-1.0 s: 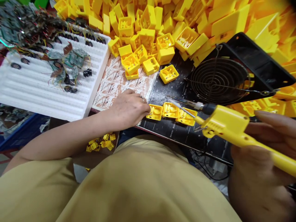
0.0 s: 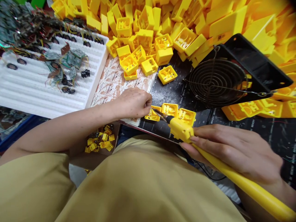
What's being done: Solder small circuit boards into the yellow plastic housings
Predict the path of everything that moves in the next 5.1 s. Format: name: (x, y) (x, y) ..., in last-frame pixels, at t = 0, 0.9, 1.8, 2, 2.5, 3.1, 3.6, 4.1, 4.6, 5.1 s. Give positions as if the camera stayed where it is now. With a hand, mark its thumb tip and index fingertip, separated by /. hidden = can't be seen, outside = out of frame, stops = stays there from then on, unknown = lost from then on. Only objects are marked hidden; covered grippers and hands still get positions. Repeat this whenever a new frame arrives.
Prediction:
yellow soldering gun: (200, 128) (225, 124) (240, 106) (177, 103) (209, 112) (184, 137) (191, 136) (189, 135) (178, 135) (190, 133)

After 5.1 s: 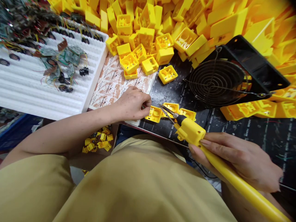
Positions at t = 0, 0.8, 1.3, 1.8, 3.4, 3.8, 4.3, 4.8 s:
yellow soldering gun: (191, 132) (191, 131) (224, 109) hidden (181, 103) (180, 100) (214, 111) (217, 141)
yellow plastic housing: (154, 114) (154, 114) (152, 114) (140, 101) stops
yellow plastic housing: (171, 109) (171, 109) (171, 109) hidden (164, 111) stops
yellow plastic housing: (187, 115) (187, 115) (184, 118) hidden (172, 115) (176, 116) (182, 118) (183, 117)
left hand: (147, 108)/(146, 109) (146, 108)/(146, 110) (151, 117)/(155, 100) (107, 75)/(112, 63) (122, 21)/(124, 25) (132, 67)/(136, 67) (154, 110)/(151, 110) (157, 110)/(154, 114)
right hand: (194, 143)/(195, 144) (196, 144)/(198, 139) (194, 129)/(193, 118) unknown

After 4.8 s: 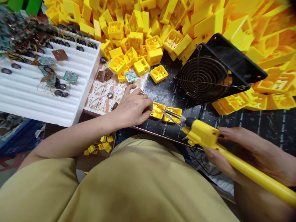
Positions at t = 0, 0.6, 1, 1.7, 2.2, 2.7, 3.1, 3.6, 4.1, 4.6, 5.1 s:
yellow soldering gun: (203, 134) (183, 130) (200, 129) (200, 122) (202, 124) (192, 125) (189, 127) (198, 127) (212, 114) (196, 109) (203, 111)
left hand: (149, 109)/(147, 112) (149, 110)/(146, 111) (149, 109)/(146, 111) (141, 112)/(145, 109) (150, 104)/(148, 107) (152, 103)/(150, 104) (152, 105)/(150, 105) (152, 105)/(149, 106) (152, 105)/(149, 106) (153, 104)/(149, 106) (153, 105)/(150, 104)
right hand: (201, 146)/(211, 131) (186, 140)/(195, 141) (205, 143)/(210, 142) (205, 136)/(205, 117) (197, 134)/(216, 114) (194, 134)/(200, 134) (191, 136)/(197, 139) (200, 136)/(205, 141) (191, 139)/(193, 121) (182, 128)/(181, 121) (181, 132)/(182, 121)

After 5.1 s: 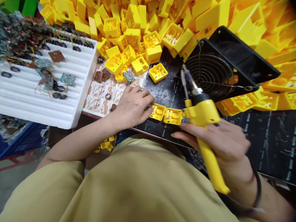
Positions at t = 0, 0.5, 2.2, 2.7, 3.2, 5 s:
yellow soldering gun: (202, 114) hidden (209, 82) (185, 88) hidden (189, 120)
yellow plastic housing: (158, 112) (156, 114) (149, 124) stops
yellow plastic housing: (173, 117) (173, 117) (175, 105) (151, 103) (156, 104) (157, 105)
left hand: (151, 107)/(148, 104) (150, 106)/(148, 106) (133, 87)/(136, 85) (138, 98)/(142, 99) (146, 104)/(145, 106) (147, 99)/(148, 100)

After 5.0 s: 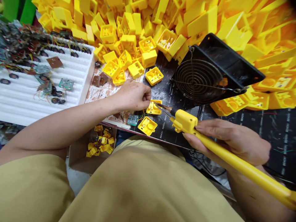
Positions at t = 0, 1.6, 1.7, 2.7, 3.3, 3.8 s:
yellow soldering gun: (185, 122) (199, 120) (184, 114) (185, 148) (189, 150) (181, 149)
yellow plastic housing: (148, 126) (148, 126) (148, 126) (153, 124) stops
left hand: (145, 102)/(146, 103) (144, 112)/(143, 110) (143, 117)/(143, 115) (145, 118)/(143, 119) stops
right hand: (186, 134)/(194, 134) (179, 135)/(186, 121) (165, 132)/(163, 125) (189, 161)/(189, 155) (190, 163)/(194, 162) (187, 163)/(194, 164)

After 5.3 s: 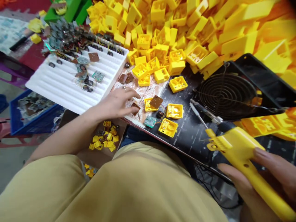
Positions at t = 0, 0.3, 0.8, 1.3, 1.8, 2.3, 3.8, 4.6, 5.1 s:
yellow soldering gun: hidden (232, 126) (226, 132) (223, 130) (224, 128) (205, 112) (193, 110) (200, 108) (206, 107)
yellow plastic housing: (168, 128) (168, 128) (157, 128) hidden hidden hidden hidden hidden hidden
yellow plastic housing: (174, 111) (174, 111) (164, 111) hidden hidden hidden hidden hidden hidden
yellow plastic housing: (178, 84) (178, 84) (178, 84) (178, 84) (178, 123) (182, 123) (181, 126) (185, 126) (187, 125)
yellow plastic housing: (161, 75) (161, 75) (161, 75) (161, 75) (161, 102) (165, 114) (170, 119) (173, 117) (173, 117)
yellow plastic housing: (144, 80) (144, 80) (144, 80) (144, 80) (144, 80) (144, 80) (151, 106) (157, 116) (157, 116)
yellow plastic housing: (141, 70) (141, 70) (141, 70) (141, 70) (141, 70) (141, 70) (155, 78) stops
small wired circuit board: (126, 78) (126, 78) (126, 78) (126, 78) (126, 78) (126, 78) (126, 78) (128, 64) (130, 50)
left hand: (139, 107)/(139, 100) (137, 105)/(137, 101) (151, 115)/(153, 113) (134, 106)/(141, 101) (174, 130)/(186, 109) (162, 119)/(171, 108) (146, 102)/(160, 97) (146, 90)/(148, 86) (127, 47)/(128, 48)

